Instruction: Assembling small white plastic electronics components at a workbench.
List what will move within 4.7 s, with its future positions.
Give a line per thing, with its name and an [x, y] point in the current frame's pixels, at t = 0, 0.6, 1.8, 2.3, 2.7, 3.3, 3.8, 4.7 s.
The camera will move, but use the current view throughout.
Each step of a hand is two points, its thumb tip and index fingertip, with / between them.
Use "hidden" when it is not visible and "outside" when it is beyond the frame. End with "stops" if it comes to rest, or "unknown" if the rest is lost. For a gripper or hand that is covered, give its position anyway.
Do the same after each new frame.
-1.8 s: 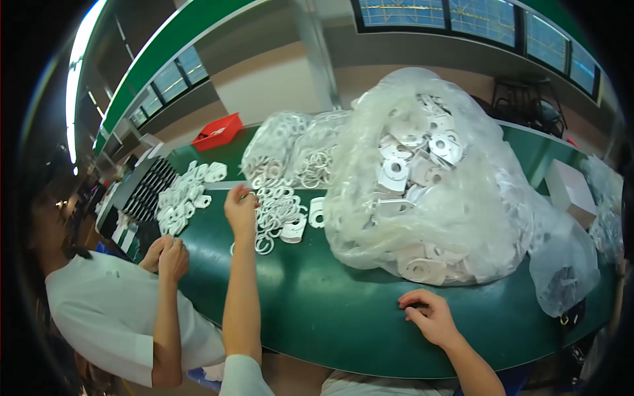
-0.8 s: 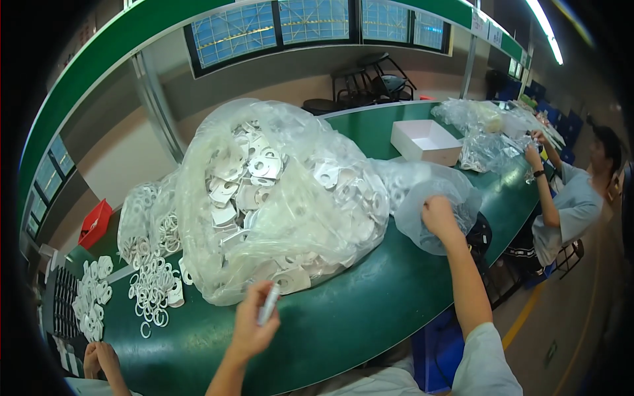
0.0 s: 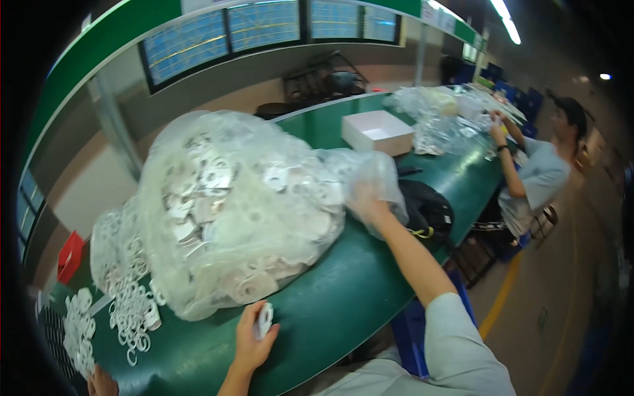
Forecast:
white plastic plate with round hole: [265, 321] [271, 322] [255, 313] [256, 317] [255, 317] stops
white round plastic insert: hidden [362, 196] [251, 304] [250, 311] [250, 311] [245, 309] stops
white C-shaped plastic ring: hidden hidden hidden hidden hidden [228, 344] [239, 364] [244, 304]
left hand: [274, 328]/[263, 305] [272, 328]/[264, 303] [247, 310]/[246, 301] [152, 307]/[151, 307] [135, 300]/[134, 301] [213, 339]/[213, 339] [236, 357]/[239, 348] [239, 312]/[236, 308]
right hand: [345, 201]/[355, 184] [361, 188]/[363, 186] [260, 309]/[250, 297] [255, 314]/[244, 311] [254, 313]/[243, 311] [251, 304]/[240, 308] [252, 301]/[241, 306] [252, 312]/[242, 305]

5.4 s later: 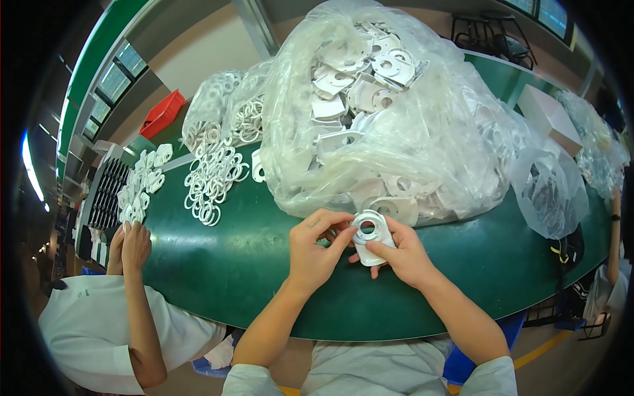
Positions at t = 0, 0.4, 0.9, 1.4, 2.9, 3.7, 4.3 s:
white plastic plate with round hole: [372, 239] [370, 239] [371, 243] [375, 242] [371, 247] [181, 185] hidden
left hand: [351, 228]/[350, 219] [349, 225]/[346, 216] [341, 221]/[343, 216] [353, 232]/[357, 225] [354, 245]/[364, 216] [176, 183]/[177, 189] [336, 112]/[330, 104]
right hand: [368, 243]/[359, 224] [366, 250]/[357, 222] [371, 246]/[359, 223] [368, 252]/[362, 227] [379, 229]/[360, 232] [380, 237]/[368, 236] [402, 245]/[391, 247]

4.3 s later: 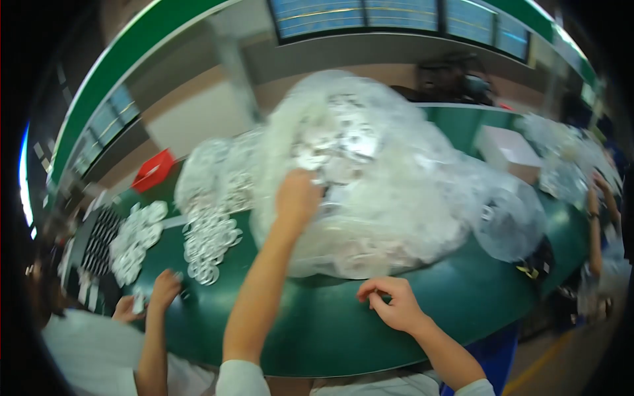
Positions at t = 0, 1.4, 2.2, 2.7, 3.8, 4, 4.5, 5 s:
white plastic plate with round hole: hidden [371, 318] [368, 297] [358, 300] [357, 302] [354, 301] stops
white round plastic insert: hidden [375, 309] [370, 287] [357, 291] [355, 293] [351, 293] [351, 289] [351, 287]
white C-shaped plastic ring: hidden hidden hidden hidden [331, 271] [331, 265] [332, 274] [351, 282]
left hand: [314, 186]/[309, 179] [365, 337]/[369, 317] [357, 327]/[362, 309] [229, 241]/[226, 240] [333, 288]/[339, 273] [328, 285]/[336, 270] [338, 293]/[335, 283] [342, 300]/[351, 289]
right hand: [377, 292]/[367, 295] [380, 328]/[381, 314] [370, 289]/[364, 278] [356, 291]/[345, 277] [365, 310]/[349, 279] [360, 309]/[347, 285] stops

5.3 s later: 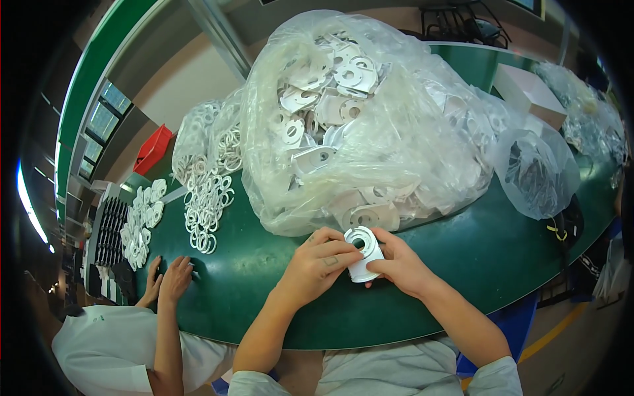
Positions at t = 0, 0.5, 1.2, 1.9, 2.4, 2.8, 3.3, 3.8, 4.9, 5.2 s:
white plastic plate with round hole: [364, 254] [367, 254] [371, 253] [369, 252] [371, 254] [372, 253] [376, 258] [379, 263] [389, 279] [387, 280]
white round plastic insert: [360, 244] [363, 243] [367, 241] [365, 241] [367, 243] [369, 243] [372, 247] [374, 252] [382, 270] [381, 272]
white C-shaped plastic ring: [360, 241] [363, 241] [367, 239] [365, 239] [367, 241] [369, 241] [372, 245] [374, 251] [382, 268] [381, 270]
left hand: [347, 265]/[360, 254] [352, 273]/[364, 258] [347, 264]/[371, 257] [352, 248]/[352, 230] [351, 244]/[355, 234] [353, 242]/[359, 237] [357, 243]/[363, 242] [360, 246]/[366, 242] [372, 262]/[375, 255] [370, 262]/[372, 260]
right hand: [368, 269]/[355, 236] [370, 270]/[360, 236] [370, 259]/[365, 235] [370, 256]/[362, 226] [370, 259]/[363, 234] [372, 259]/[365, 242] [378, 263]/[369, 247] [379, 252]/[370, 250] [387, 255]/[382, 273] [382, 260]/[380, 276]

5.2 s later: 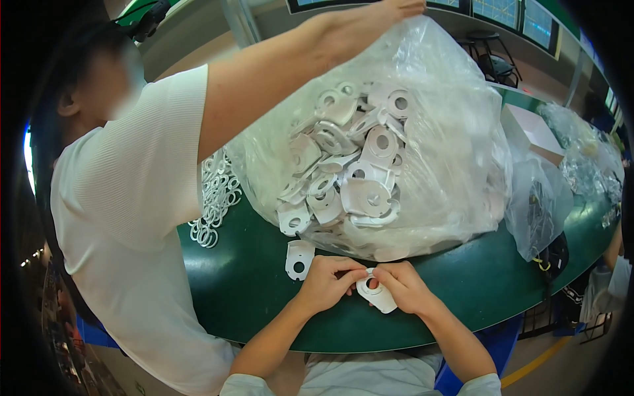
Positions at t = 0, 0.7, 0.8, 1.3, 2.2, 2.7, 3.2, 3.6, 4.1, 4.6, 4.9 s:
white plastic plate with round hole: [377, 291] [376, 284] [376, 285] [376, 282] [408, 273] [384, 281] [377, 286] [373, 287] [369, 294] [207, 278] hidden
white round plastic insert: [372, 283] [371, 277] [370, 277] [370, 275] [404, 263] [385, 272] [376, 275] [370, 277] [367, 285] hidden hidden
white C-shaped plastic ring: [372, 281] [371, 275] [370, 275] [370, 273] [404, 261] [385, 270] [376, 273] [370, 275] [367, 283] hidden hidden
left hand: [363, 272]/[365, 271] [362, 267]/[366, 264] [363, 267]/[366, 262] [364, 264]/[365, 261] [348, 278]/[328, 266] [374, 284]/[377, 273] [363, 273]/[368, 274] [361, 272]/[363, 275] [371, 294]/[366, 289] [195, 274]/[199, 274] [187, 243]/[177, 239]
right hand: [375, 271]/[370, 286] [377, 269]/[369, 266] [376, 270]/[369, 265] [380, 268]/[370, 263] [413, 271]/[404, 264] [388, 286]/[387, 263] [381, 291]/[378, 268] [378, 293]/[373, 272] [379, 302]/[373, 279] [384, 309]/[372, 294] [389, 306]/[378, 297]

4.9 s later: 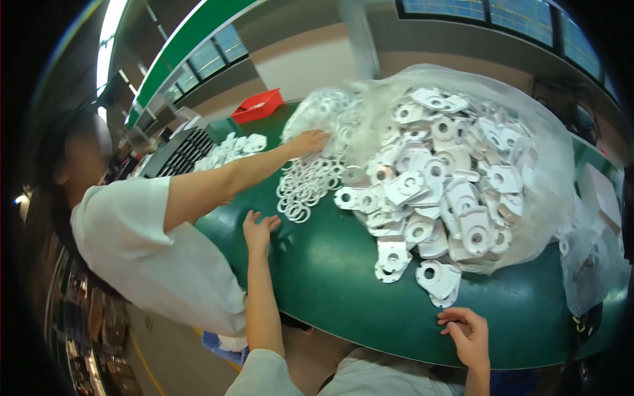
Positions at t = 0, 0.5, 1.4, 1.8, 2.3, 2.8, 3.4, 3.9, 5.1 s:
white open cardboard box: [598, 196] [598, 196] [598, 196] [598, 196] [597, 201] [610, 222] [546, 299] [542, 311] [542, 311]
small translucent plastic bag: [592, 269] [592, 269] [592, 269] [592, 269] [592, 269] [592, 269] [592, 269] [587, 245] [596, 208]
white plastic plate with round hole: [436, 278] [436, 278] [436, 278] [436, 278] [436, 278] [436, 278] [436, 278] [436, 278] [418, 282]
left hand: [270, 217]/[259, 210] [384, 288]/[392, 271] [361, 256]/[363, 247] [418, 334]/[424, 330] [414, 339]/[421, 333] [414, 338]/[421, 332] [419, 325]/[424, 322] [422, 298]/[424, 287] [413, 301]/[406, 288]
right hand: [451, 325]/[446, 314] [418, 383]/[412, 384] [416, 371]/[415, 371] outside [584, 199]/[591, 198] unknown

